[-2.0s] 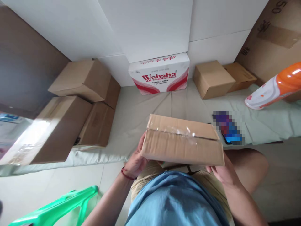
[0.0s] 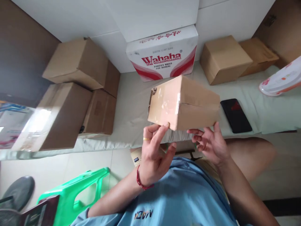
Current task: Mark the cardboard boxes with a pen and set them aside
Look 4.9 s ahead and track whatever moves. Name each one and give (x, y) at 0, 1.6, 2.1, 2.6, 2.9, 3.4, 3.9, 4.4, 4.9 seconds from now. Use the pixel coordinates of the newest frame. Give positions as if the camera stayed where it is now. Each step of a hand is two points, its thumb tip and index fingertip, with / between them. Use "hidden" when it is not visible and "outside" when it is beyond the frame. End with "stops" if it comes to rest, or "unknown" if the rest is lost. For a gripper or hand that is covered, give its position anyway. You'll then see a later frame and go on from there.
taped brown cardboard box: (182, 104) (192, 92) (188, 100) (211, 127) (213, 130) (212, 135) (212, 135) (210, 134) (210, 132)
black and clear pen: hidden (251, 126) (220, 104) outside (294, 133) outside outside (299, 145) outside
left hand: (171, 144)/(168, 124) (177, 98)/(154, 83) (203, 113)/(168, 77) (218, 150)/(213, 122) (218, 154)/(216, 126) (224, 163)/(223, 138) (223, 161)/(223, 137) (225, 161)/(223, 135) (224, 161)/(222, 135)
right hand: (214, 120)/(194, 124) (237, 114)/(235, 114) (209, 98)/(209, 98) outside/(287, 111) (255, 121)/(258, 115) (249, 116)/(247, 116) (249, 119)/(244, 121) (244, 120)/(239, 121) (261, 124)/(254, 126)

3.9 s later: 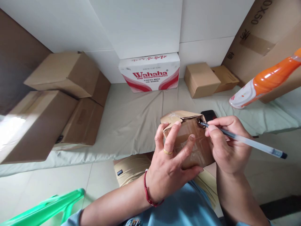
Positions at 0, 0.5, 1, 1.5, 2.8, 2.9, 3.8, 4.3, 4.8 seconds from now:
taped brown cardboard box: (188, 139) (187, 138) (187, 137) (186, 137) (185, 134) stops
black and clear pen: (243, 140) (241, 142) (249, 145) (239, 144) (244, 146) (240, 144) (247, 158) (246, 155) (249, 148)
left hand: (199, 163)/(195, 140) (199, 162)/(194, 138) (199, 162)/(194, 138) (200, 161)/(194, 138) (198, 159)/(193, 136) (198, 158)/(193, 136) (200, 160)/(194, 138) (200, 160)/(194, 138) (195, 157)/(188, 131)
right hand: (211, 125)/(208, 126) (207, 126)/(205, 127) (219, 129)/(215, 131) (207, 125)/(206, 124) (212, 122)/(211, 121) (211, 122)/(210, 121) (213, 128)/(212, 130) (214, 132)/(213, 134) (224, 124)/(228, 117)

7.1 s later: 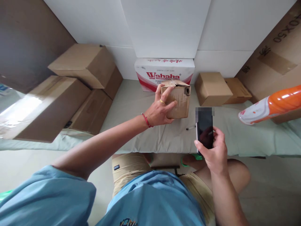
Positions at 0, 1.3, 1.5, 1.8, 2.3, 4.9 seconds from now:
taped brown cardboard box: (175, 100) (163, 102) (160, 111) (158, 142) (182, 153) (238, 78)
black smartphone: (205, 129) (225, 136) (230, 140) (219, 134) (221, 137) (221, 137)
left hand: (172, 118)/(176, 106) (165, 121)/(156, 101) (141, 123)/(131, 105) (118, 133)/(131, 122) (145, 163)/(158, 123) unknown
right hand: (195, 139)/(211, 127) (214, 141)/(231, 136) (220, 145)/(237, 141) (213, 136)/(228, 133) (227, 162)/(202, 158) (189, 140)/(185, 138)

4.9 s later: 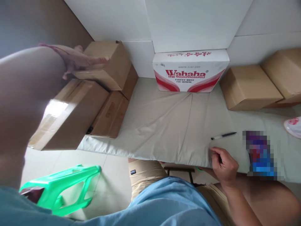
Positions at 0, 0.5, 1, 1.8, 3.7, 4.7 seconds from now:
plain brown cardboard box: hidden hidden (156, 82) (199, 156) (197, 155) (213, 150)
right hand: (216, 152)/(210, 150) (216, 152)/(210, 150) (217, 153)/(211, 150) (234, 168)/(227, 157) (258, 188)/(235, 162) unknown

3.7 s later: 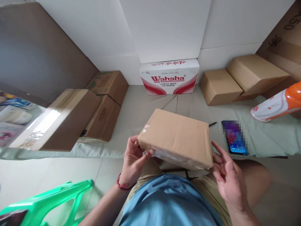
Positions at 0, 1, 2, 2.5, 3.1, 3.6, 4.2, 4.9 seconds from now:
plain brown cardboard box: (176, 138) (189, 134) (179, 136) (162, 136) stops
black and clear pen: (213, 124) (213, 124) (213, 124) (213, 124) (219, 119) (218, 160) (206, 163) (210, 161)
left hand: (154, 150)/(144, 142) (153, 151)/(149, 146) (158, 156)/(149, 143) (139, 151)/(134, 146) (182, 158)/(184, 135) (184, 158)/(182, 128) stops

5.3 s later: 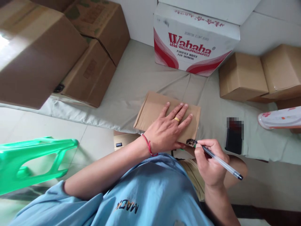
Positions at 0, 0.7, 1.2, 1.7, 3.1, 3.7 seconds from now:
plain brown cardboard box: (168, 119) (168, 119) (168, 119) (168, 119) (172, 120) (186, 99)
black and clear pen: (218, 160) (220, 160) (213, 160) (227, 164) (206, 127) hidden
black smartphone: (234, 136) (234, 136) (234, 136) (234, 136) (234, 143) (221, 139)
left hand: (183, 147)/(192, 116) (183, 147)/(191, 116) (184, 148)/(192, 116) (183, 147)/(192, 116) (154, 138)/(170, 108) (171, 118)/(181, 93)
right hand: (200, 145)/(198, 146) (201, 147)/(199, 149) (193, 146)/(192, 147) (202, 147)/(202, 146) (222, 149)/(237, 148) (202, 148)/(227, 139)

